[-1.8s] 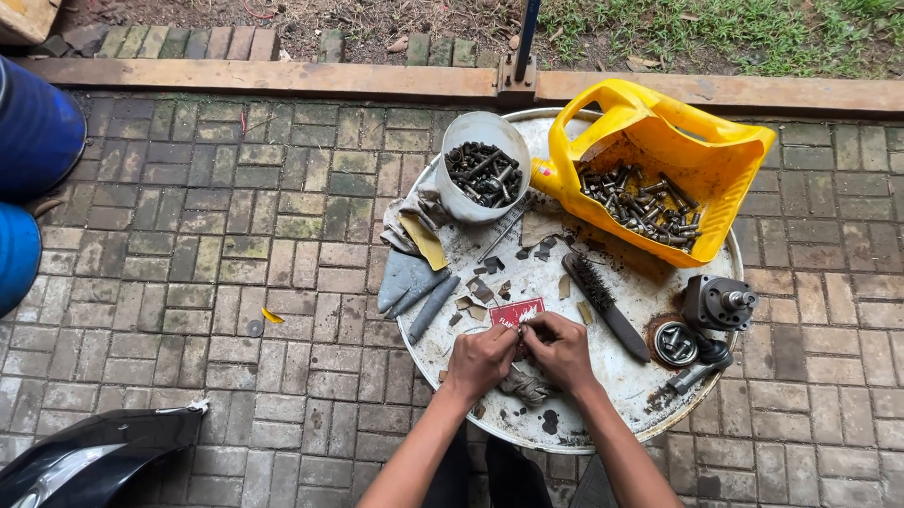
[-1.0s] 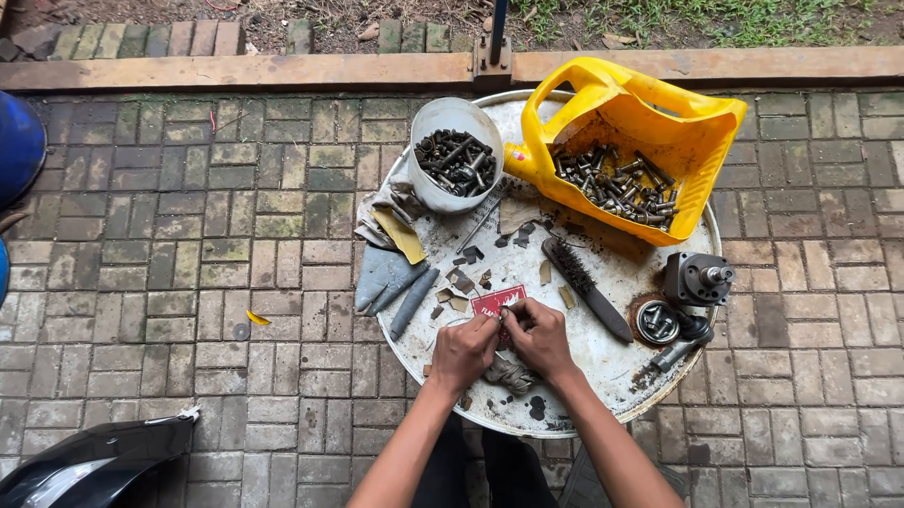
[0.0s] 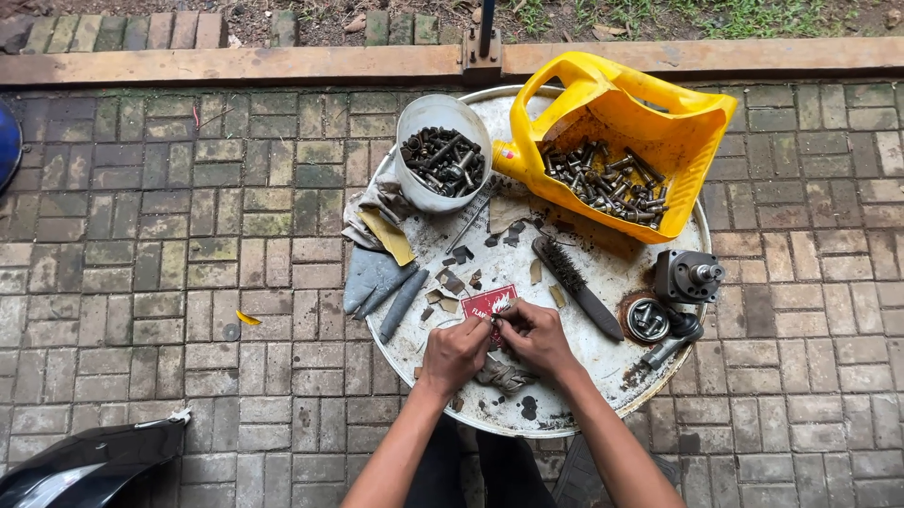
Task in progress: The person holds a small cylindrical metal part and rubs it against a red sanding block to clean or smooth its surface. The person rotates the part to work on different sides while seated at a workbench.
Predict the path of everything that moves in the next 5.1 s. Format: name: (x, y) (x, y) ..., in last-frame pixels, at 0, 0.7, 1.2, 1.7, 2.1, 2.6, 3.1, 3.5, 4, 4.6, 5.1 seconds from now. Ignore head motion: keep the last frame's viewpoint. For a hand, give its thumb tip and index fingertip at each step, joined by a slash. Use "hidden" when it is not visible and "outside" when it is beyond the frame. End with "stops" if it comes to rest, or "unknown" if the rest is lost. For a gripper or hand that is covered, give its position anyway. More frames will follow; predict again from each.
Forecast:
left hand: (492, 330)/(484, 339) (491, 329)/(487, 335) (494, 330)/(486, 339) (488, 328)/(489, 333) (491, 328)/(488, 333) (487, 322)/(488, 321) stops
right hand: (503, 321)/(503, 323) (496, 316)/(500, 319) (498, 322)/(501, 325) (495, 316)/(498, 321) (496, 315)/(500, 320) (504, 318)/(508, 319) (500, 317)/(503, 313) (493, 316)/(487, 304) (496, 314)/(494, 303) (489, 309)/(489, 309) (489, 311)/(489, 312)

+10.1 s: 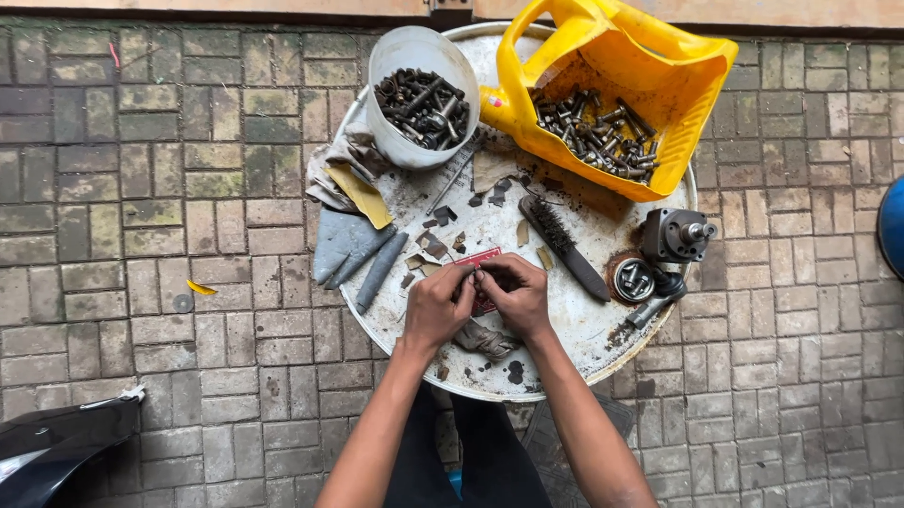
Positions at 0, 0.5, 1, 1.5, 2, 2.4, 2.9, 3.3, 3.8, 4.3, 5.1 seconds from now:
left hand: (473, 279)/(477, 274) (485, 269)/(485, 248) (489, 268)/(493, 258) (488, 266)/(492, 259) (483, 265)/(484, 258) (473, 263)/(472, 254) (479, 262)/(478, 253) (478, 266)/(480, 262) (482, 266)/(490, 258) stops

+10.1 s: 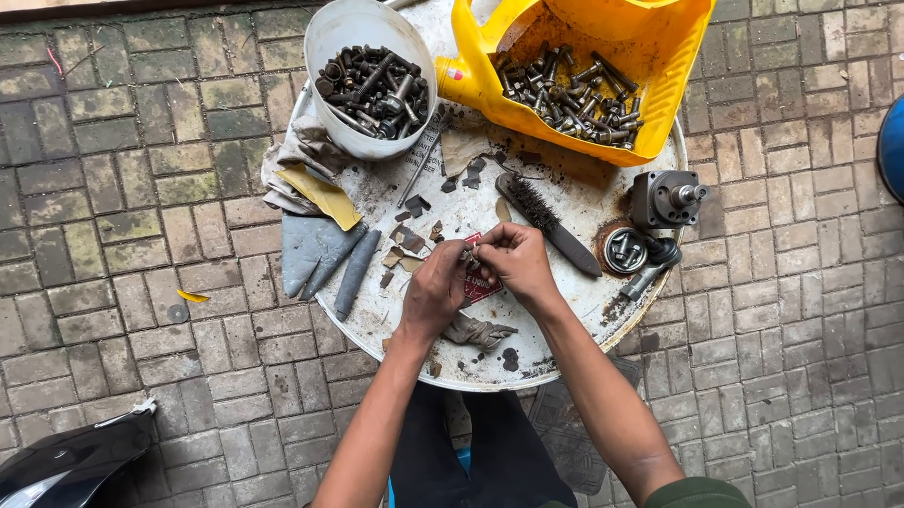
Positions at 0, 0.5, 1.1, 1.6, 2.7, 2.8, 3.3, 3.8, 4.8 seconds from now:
small scrap of sandpaper: (476, 250) (475, 250) (472, 257) (474, 253) (485, 234) (485, 220) (491, 221) (497, 222) (474, 255)
right hand: (475, 252)/(477, 247) (475, 251)/(476, 248) (476, 262)/(478, 259) (473, 254)/(478, 252) (492, 230)/(493, 224) (494, 222)/(492, 204) (477, 201)/(486, 184) (505, 217)/(499, 224) (475, 257)/(475, 256)

